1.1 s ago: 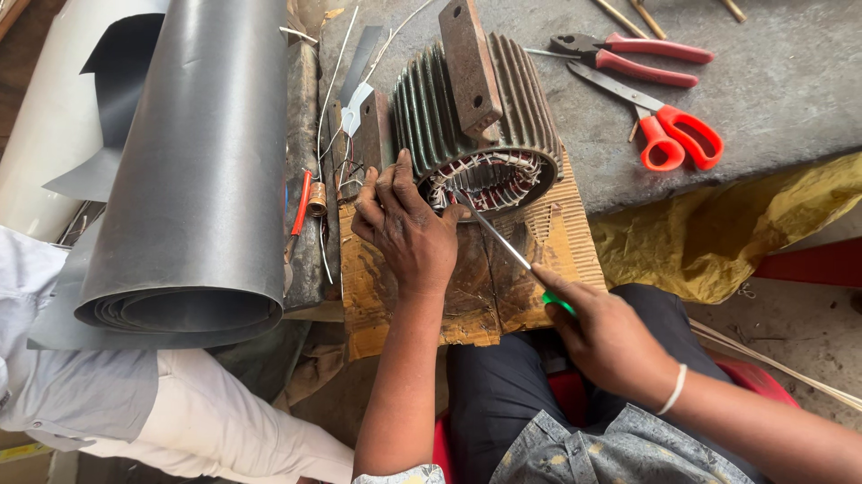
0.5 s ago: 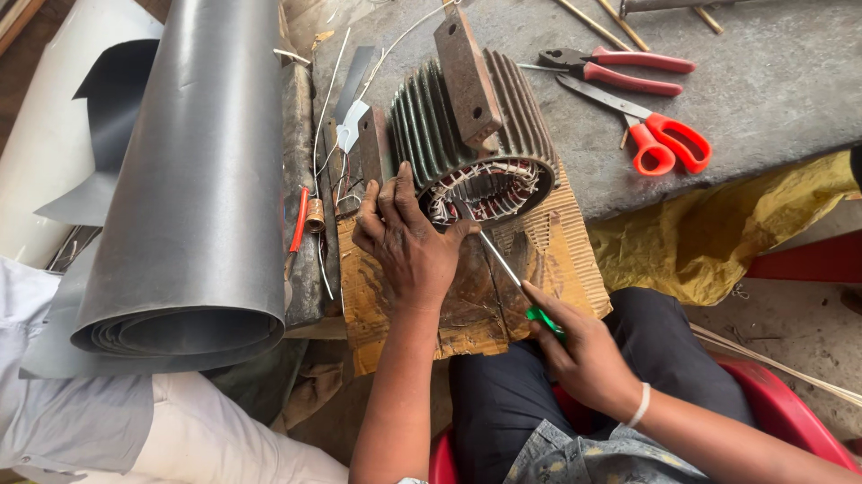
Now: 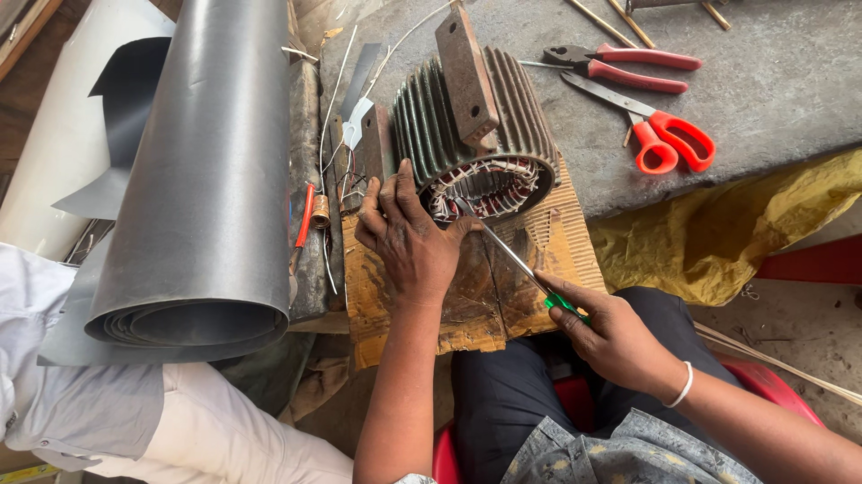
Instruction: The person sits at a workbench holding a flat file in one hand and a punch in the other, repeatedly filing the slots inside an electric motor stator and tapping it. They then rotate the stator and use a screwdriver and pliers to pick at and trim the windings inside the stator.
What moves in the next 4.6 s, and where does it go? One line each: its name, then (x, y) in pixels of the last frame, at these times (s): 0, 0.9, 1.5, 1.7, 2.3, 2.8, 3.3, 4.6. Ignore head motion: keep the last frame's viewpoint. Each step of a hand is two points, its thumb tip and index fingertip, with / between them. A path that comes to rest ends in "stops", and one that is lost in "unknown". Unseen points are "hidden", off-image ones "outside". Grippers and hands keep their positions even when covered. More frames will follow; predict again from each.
green-handled screwdriver: (528, 272) (522, 265) (528, 274) (530, 273) (537, 264) (538, 264) (524, 268) (718, 64)
left hand: (489, 223)/(402, 165) (481, 218)/(397, 167) (481, 221)/(398, 166) (483, 221)/(399, 168) (482, 217)/(397, 170) (478, 214)/(395, 172) (480, 216)/(395, 171) (464, 202)/(368, 202)
right hand: (552, 312)/(537, 271) (540, 306)/(530, 266) (557, 311)/(535, 277) (559, 306)/(536, 278) (565, 294)/(541, 271) (566, 296)/(538, 268) (547, 309)/(533, 272) (709, 105)/(714, 66)

